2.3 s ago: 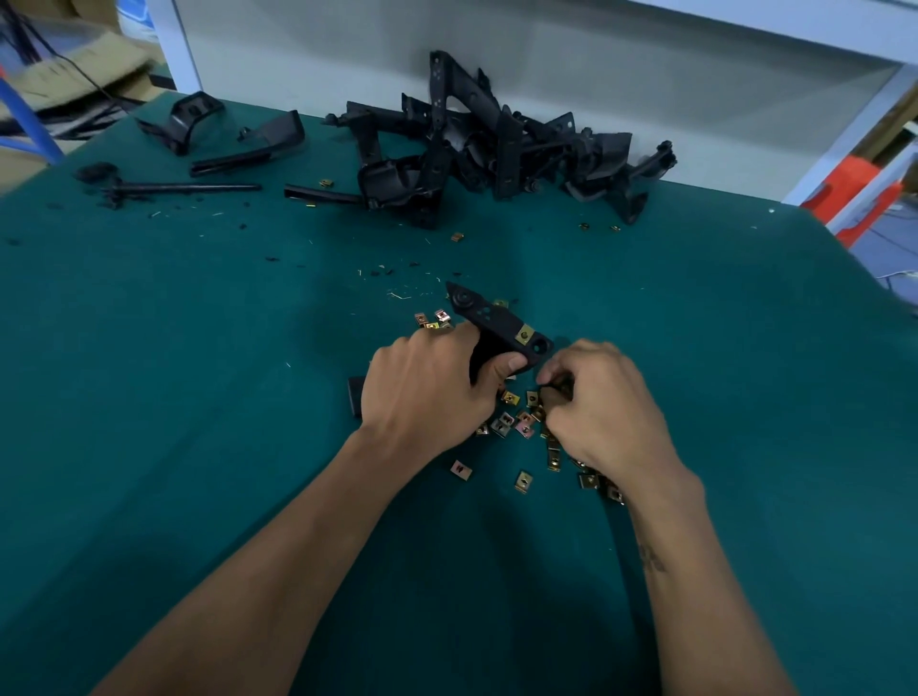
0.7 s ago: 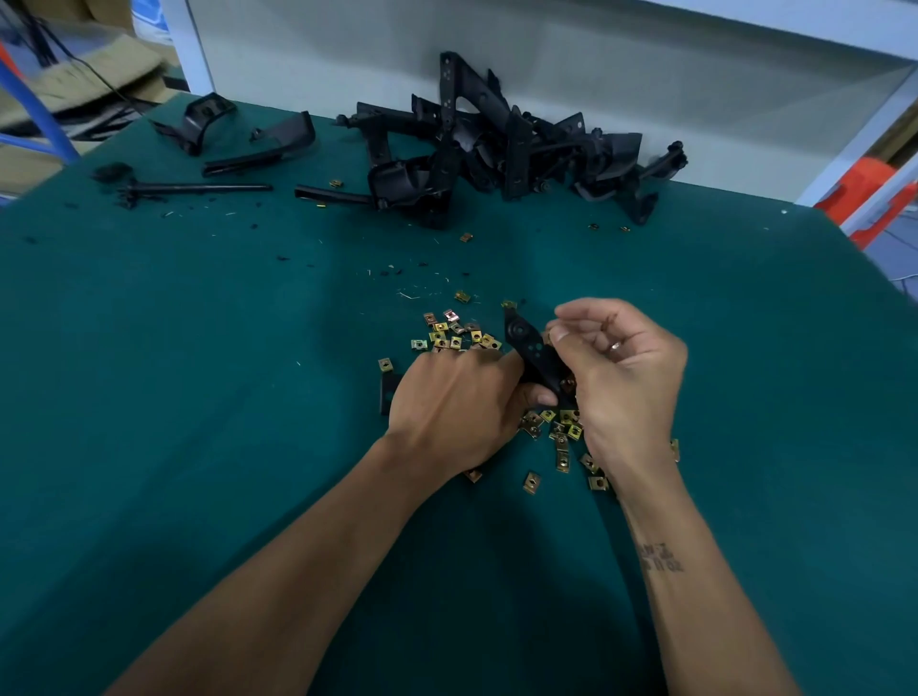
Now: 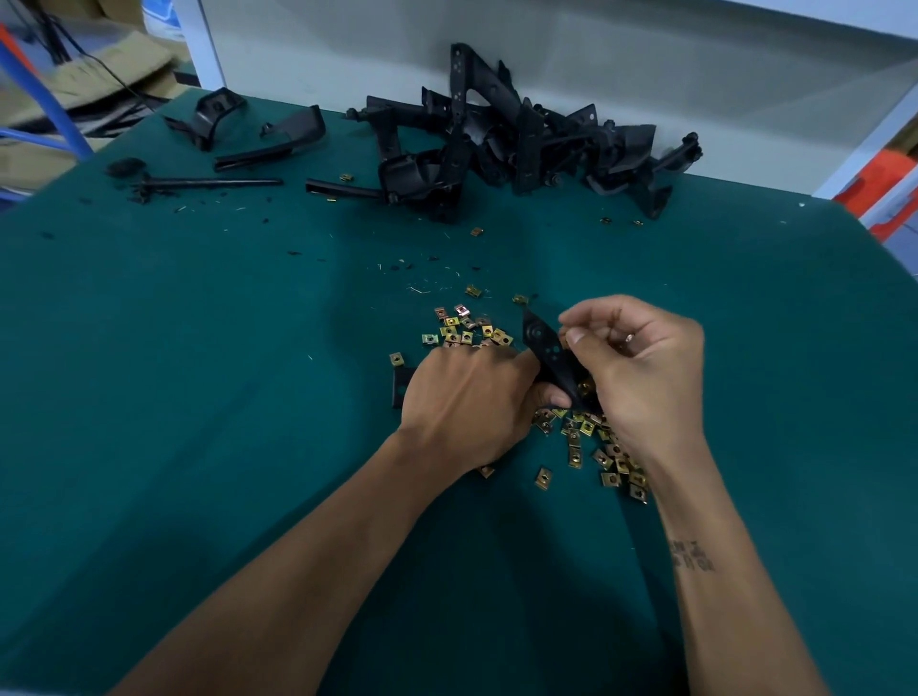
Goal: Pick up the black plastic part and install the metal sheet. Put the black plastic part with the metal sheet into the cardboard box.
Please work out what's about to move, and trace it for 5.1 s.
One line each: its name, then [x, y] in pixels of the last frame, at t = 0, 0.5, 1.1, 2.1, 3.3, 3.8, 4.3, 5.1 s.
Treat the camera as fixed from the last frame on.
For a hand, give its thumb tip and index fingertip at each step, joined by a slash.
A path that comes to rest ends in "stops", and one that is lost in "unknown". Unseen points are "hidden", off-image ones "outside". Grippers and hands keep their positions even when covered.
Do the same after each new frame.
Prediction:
black plastic bracket: [548, 362] [535, 351] [523, 323] outside hidden hidden hidden hidden
black plastic bracket: [624, 151] [624, 151] [624, 151] [624, 151] [624, 151] [624, 151] [630, 150] [422, 271]
small brass metal clip: [564, 337] [552, 335] [517, 302] outside hidden hidden hidden hidden
left hand: [573, 382]/[515, 380] [540, 366]/[510, 381] [539, 329]/[499, 353] outside [528, 322]/[563, 321] [514, 320]/[539, 331] [515, 323]/[539, 331] [458, 226]/[483, 251]
right hand: [571, 331]/[562, 316] [567, 320]/[563, 308] [619, 312]/[606, 279] outside outside [624, 177]/[627, 146] [650, 183]/[646, 156] [497, 440]/[471, 400]

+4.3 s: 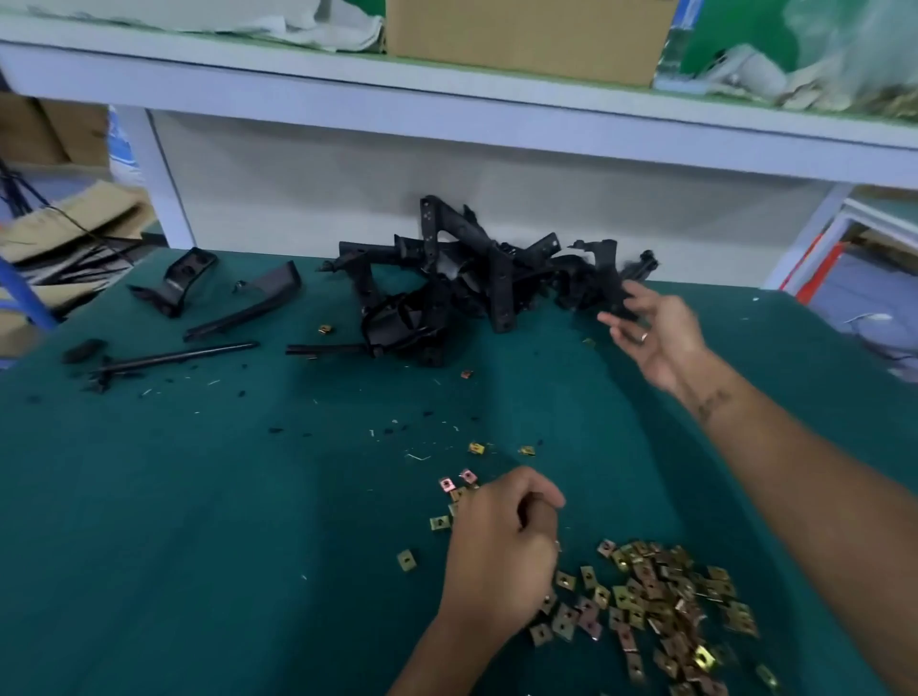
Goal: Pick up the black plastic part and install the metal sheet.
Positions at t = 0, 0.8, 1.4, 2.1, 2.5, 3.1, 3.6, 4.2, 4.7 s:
black plastic bracket: [602, 280] [441, 483] [611, 575] [584, 547] [580, 547] [580, 544] [581, 543] [584, 549] [578, 540]
small brass metal clip: hidden hidden hidden [690, 542] [684, 503] [644, 536] [633, 532] [645, 549] [630, 548]
left hand: [533, 492]/[563, 504] [477, 437]/[503, 450] [664, 596]/[584, 596] [619, 575]/[544, 556] [622, 581]/[548, 550] [613, 575]/[552, 551] [609, 567]/[549, 577] [612, 572]/[553, 582] [616, 575]/[548, 570]
right hand: [630, 312]/[619, 285] outside/[522, 655] [719, 586]/[708, 553] [685, 539]/[690, 523] [685, 525]/[681, 492] [642, 539]/[652, 526] [630, 524]/[643, 523] [634, 535]/[659, 563] [622, 539]/[638, 554]

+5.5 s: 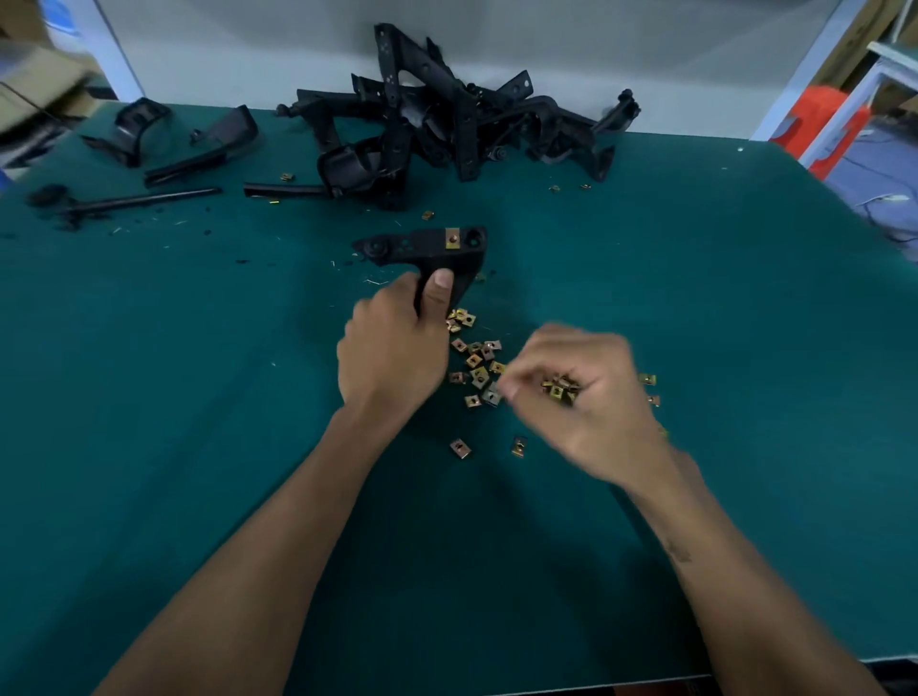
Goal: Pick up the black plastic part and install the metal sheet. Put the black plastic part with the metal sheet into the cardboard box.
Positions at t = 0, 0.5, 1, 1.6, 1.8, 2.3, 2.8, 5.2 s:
black plastic bracket: [435, 267] [444, 272] [513, 341] [527, 349] [525, 348] [521, 338] [510, 333] hidden
small brass metal clip: [452, 238] [466, 247] [554, 352] [566, 369] [564, 368] hidden hidden hidden
small brass metal clip: [460, 448] [455, 426] [572, 304] [541, 313] [538, 316] [536, 317] [524, 334] hidden
left hand: [438, 266]/[414, 322] [453, 273]/[423, 328] [519, 349]/[490, 351] [535, 360]/[504, 362] [539, 357]/[506, 359] [538, 352]/[498, 360] [531, 357]/[499, 353] [864, 380]/outside
right hand: [506, 376]/[503, 389] [461, 421]/[458, 424] [575, 310]/[570, 292] [542, 312]/[547, 299] [539, 316]/[550, 311] [540, 315]/[546, 312] [534, 322]/[528, 327] outside

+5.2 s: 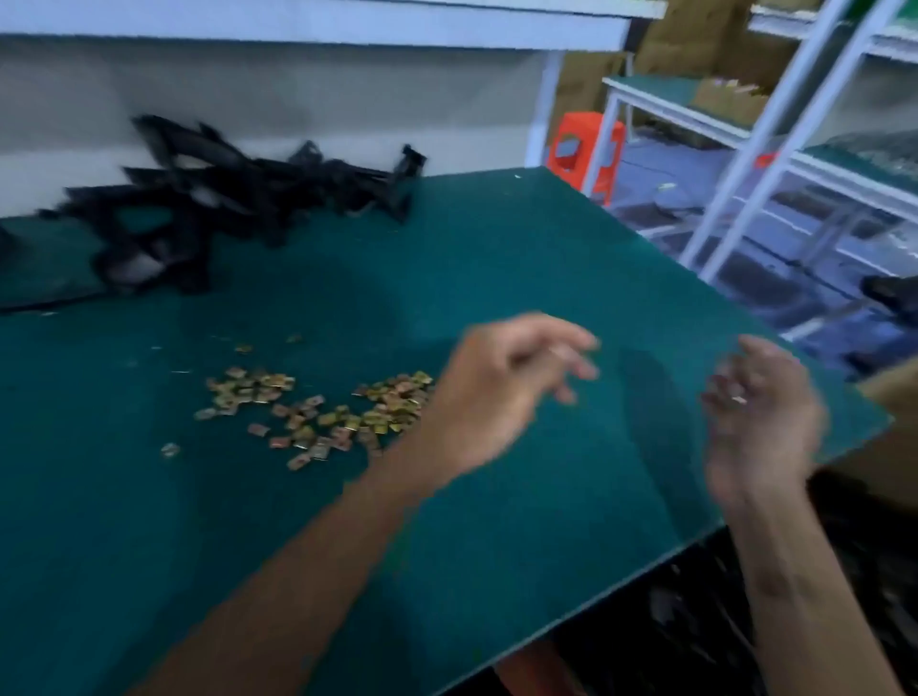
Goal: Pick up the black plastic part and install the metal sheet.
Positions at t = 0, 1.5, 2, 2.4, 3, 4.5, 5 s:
black plastic bracket: hidden [281, 172] [248, 333] [220, 388] [287, 384] [314, 392] [313, 392]
left hand: [560, 352]/[589, 350] [279, 371]/[297, 373] [242, 334]/[279, 323] [218, 361]/[228, 364] [328, 392]/[274, 426] [344, 401]/[300, 417] [344, 399]/[299, 419]
right hand: [759, 357]/[753, 349] [328, 224]/[308, 205] [355, 378]/[317, 383] [390, 398]/[353, 420] [420, 379]/[411, 372] [342, 363]/[335, 352] [341, 361]/[346, 351]

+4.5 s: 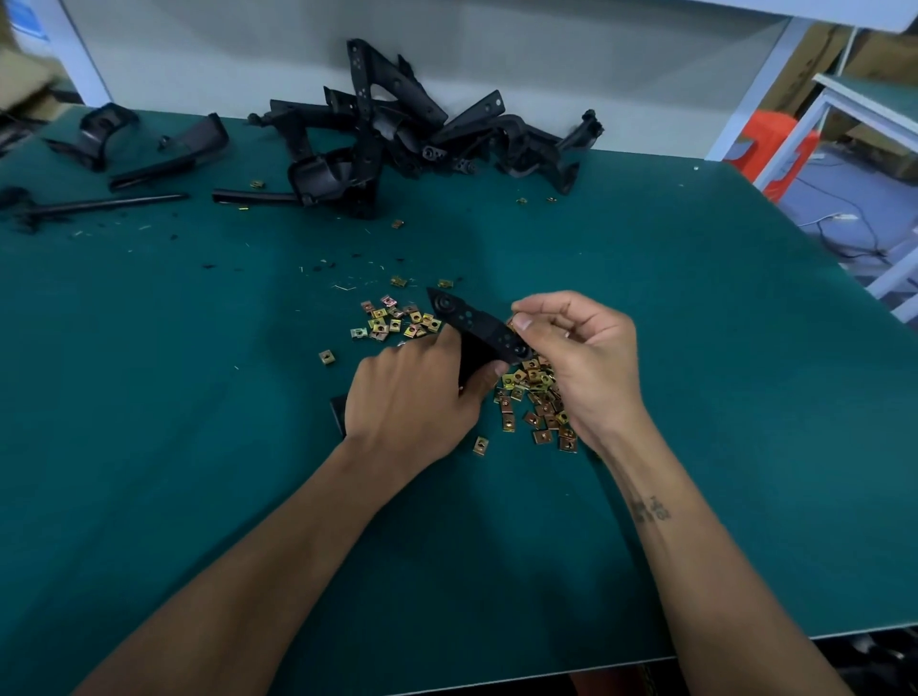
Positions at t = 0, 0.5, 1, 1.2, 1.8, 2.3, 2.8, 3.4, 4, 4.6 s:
small brass metal clip: [512, 320] [509, 320] [512, 325] [511, 326] [504, 339] [502, 330] [506, 336] [512, 346] [515, 348] [509, 357]
small brass metal clip: hidden hidden hidden hidden hidden hidden hidden [511, 320] [485, 308] [485, 311]
right hand: [512, 321]/[513, 307] [511, 318]/[521, 310] [513, 320]/[518, 321] [512, 319]/[518, 320] [512, 328]/[506, 339] [600, 323]/[586, 313] [551, 356]/[542, 341] [515, 319]/[505, 312] [489, 297]/[489, 295] [488, 301]/[484, 299]

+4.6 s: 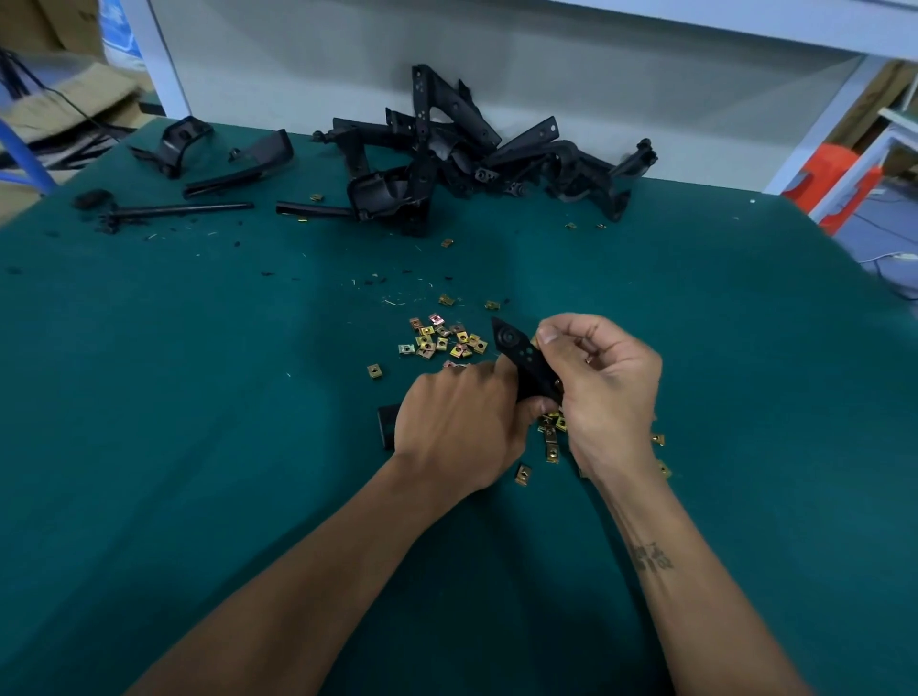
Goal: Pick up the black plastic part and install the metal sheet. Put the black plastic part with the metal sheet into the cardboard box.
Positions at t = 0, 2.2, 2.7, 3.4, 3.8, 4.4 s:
black plastic bracket: [526, 367] outside hidden hidden hidden hidden
black plastic bracket: [611, 199] [611, 199] [611, 199] [611, 199] [597, 183] [630, 222]
left hand: [551, 393]/[505, 383] outside outside [494, 323]/[500, 340] [499, 336]/[495, 350] [537, 339]/[525, 309]
right hand: [542, 329]/[540, 327] outside outside [602, 243]/[599, 241] [606, 199]/[602, 202] [686, 158]/[709, 148]

